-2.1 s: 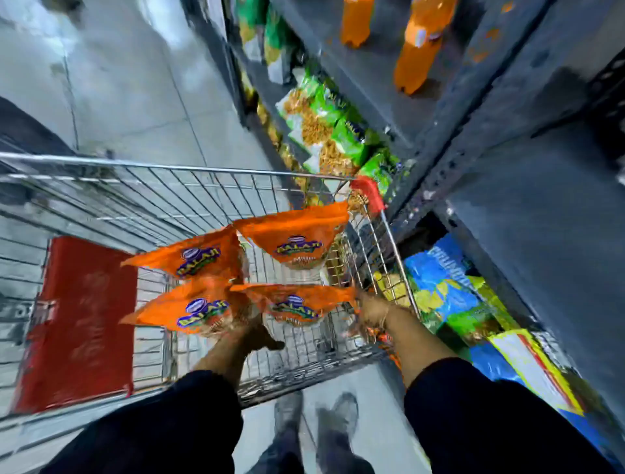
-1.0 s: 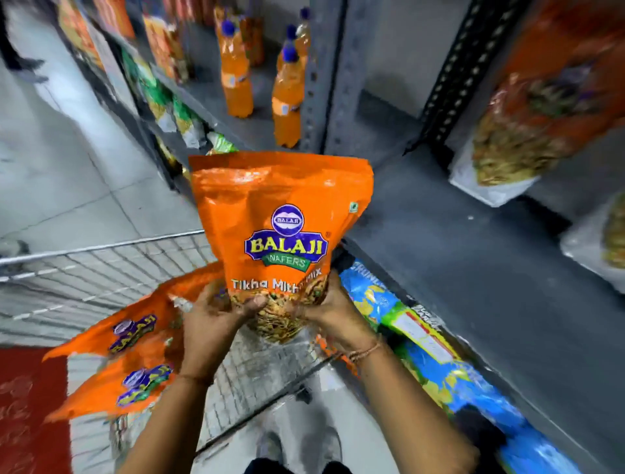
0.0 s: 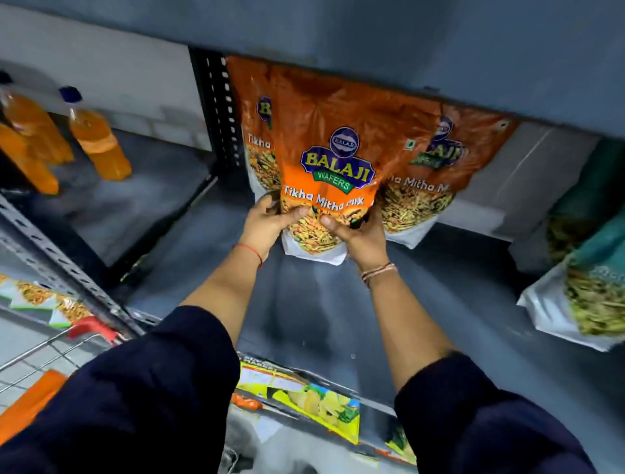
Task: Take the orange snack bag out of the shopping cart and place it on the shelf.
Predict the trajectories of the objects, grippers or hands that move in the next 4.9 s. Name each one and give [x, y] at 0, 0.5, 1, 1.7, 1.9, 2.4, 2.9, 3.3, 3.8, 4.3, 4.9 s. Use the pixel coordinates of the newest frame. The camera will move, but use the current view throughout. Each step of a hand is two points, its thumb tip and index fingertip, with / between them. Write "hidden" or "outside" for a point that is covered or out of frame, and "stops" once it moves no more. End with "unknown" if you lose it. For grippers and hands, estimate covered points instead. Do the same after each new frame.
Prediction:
orange Balaji snack bag: [337, 166] [336, 179] stops
orange Balaji snack bag: [29, 406] [29, 406] [29, 406] [15, 424] outside [284, 309] [492, 235] [484, 211] [488, 212] [530, 133] [530, 133]
left hand: [305, 213]/[294, 197] [153, 313]/[132, 311] [73, 471]/outside [42, 469]/[4, 459] outside [248, 399]/[225, 314] [420, 288]/[396, 236] [439, 264]/[403, 224] [414, 286]/[394, 249] [131, 397]/[129, 390] outside
right hand: [321, 222]/[352, 198] [167, 338]/[218, 274] [82, 462]/[101, 386] [69, 452]/[95, 394] [52, 463]/[85, 390] [268, 373]/[305, 308] [449, 279]/[472, 257] [463, 251]/[478, 230] [443, 284]/[461, 263] [182, 412]/[221, 347] outside

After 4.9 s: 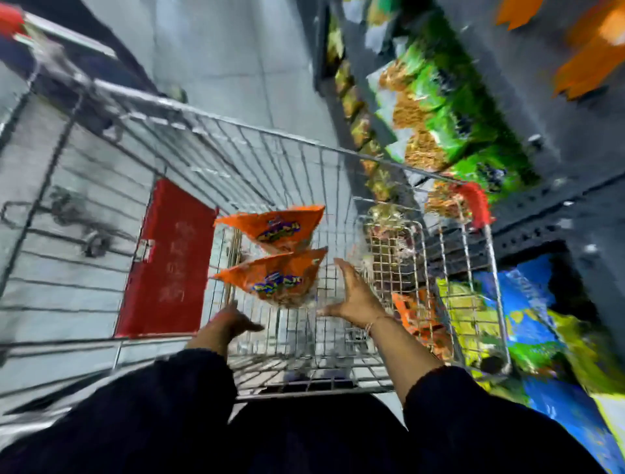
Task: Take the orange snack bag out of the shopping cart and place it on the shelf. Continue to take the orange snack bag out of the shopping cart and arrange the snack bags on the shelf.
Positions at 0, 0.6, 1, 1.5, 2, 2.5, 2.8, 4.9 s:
orange Balaji snack bag: [275, 279] [285, 266] [343, 225] outside hidden hidden hidden hidden
left hand: [264, 328]/[239, 304] [271, 304]/[264, 283] [306, 273]/[309, 254] outside outside outside outside [273, 262]/[263, 244]
right hand: [315, 311]/[333, 258] [308, 298]/[312, 273] [342, 286]/[355, 259] outside outside outside outside [303, 258]/[308, 240]

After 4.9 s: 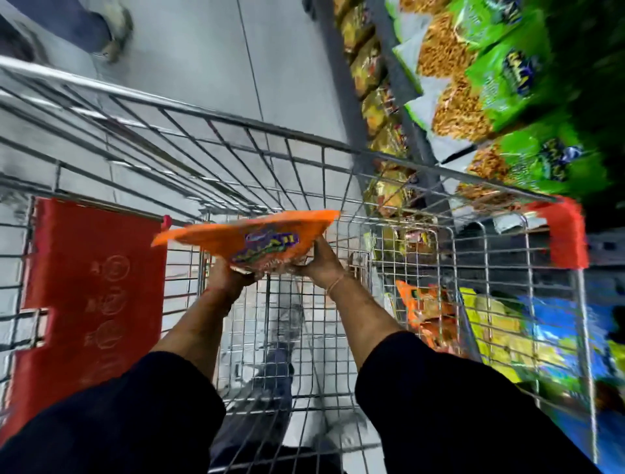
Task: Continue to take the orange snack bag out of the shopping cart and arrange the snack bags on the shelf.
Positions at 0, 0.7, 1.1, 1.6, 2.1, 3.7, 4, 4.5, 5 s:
left hand: [255, 278]/[240, 251] outside unknown
right hand: [294, 275]/[300, 247] outside unknown

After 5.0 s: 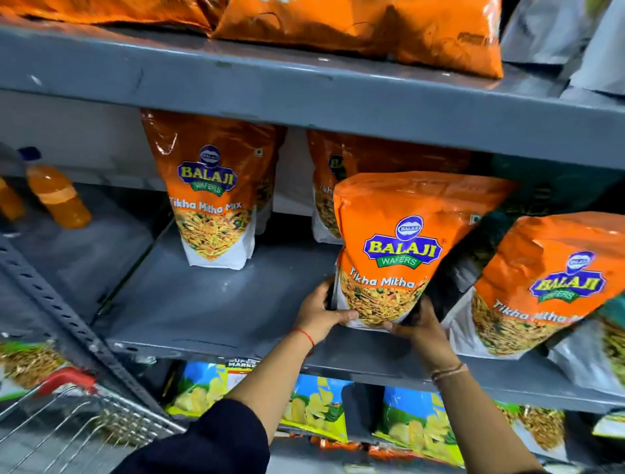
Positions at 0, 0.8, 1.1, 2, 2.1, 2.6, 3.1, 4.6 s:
orange Balaji snack bag: [400, 161] [400, 161] [400, 161] [361, 222] [348, 219] [366, 212] stops
orange Balaji snack bag: [398, 252] [172, 234] [166, 236] stops
orange Balaji snack bag: [547, 288] [547, 288] [547, 288] [547, 288] [547, 288] [547, 288] [542, 286] [342, 271]
left hand: [357, 317]/[344, 283] [162, 309]/[158, 288] [148, 312]/[137, 304] unknown
right hand: [382, 326]/[399, 292] [192, 318]/[223, 289] [207, 330]/[252, 284] [364, 294]/[375, 259] [351, 297]/[366, 257] [359, 352]/[365, 323] [506, 364]/[535, 333] [375, 388]/[394, 348]

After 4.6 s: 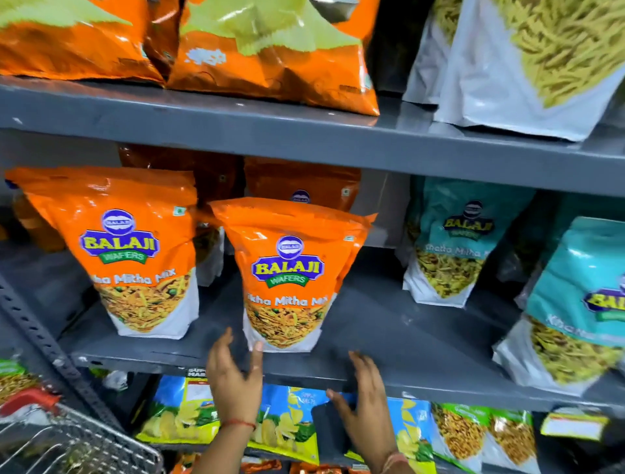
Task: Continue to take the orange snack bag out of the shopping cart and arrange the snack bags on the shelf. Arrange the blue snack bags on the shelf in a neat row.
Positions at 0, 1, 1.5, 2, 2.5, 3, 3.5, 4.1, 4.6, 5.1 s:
teal Balaji snack bag: [581, 313] [552, 299] [485, 291] [484, 290] [492, 292] [503, 293] stops
teal Balaji snack bag: outside outside outside outside outside outside outside [624, 310] outside outside
left hand: [263, 341]/[237, 332] [541, 372]/[509, 326] [468, 365]/[447, 326] [423, 301]/[429, 289] [419, 294]/[426, 291] [585, 371]/[561, 371] [624, 409]/[618, 380] [584, 376]/[560, 348] outside/[608, 271] [624, 281]/outside
right hand: [327, 392]/[346, 353] [555, 387]/[561, 344] [493, 374]/[505, 339] [526, 301]/[525, 293] [526, 301]/[535, 303] outside outside outside outside outside

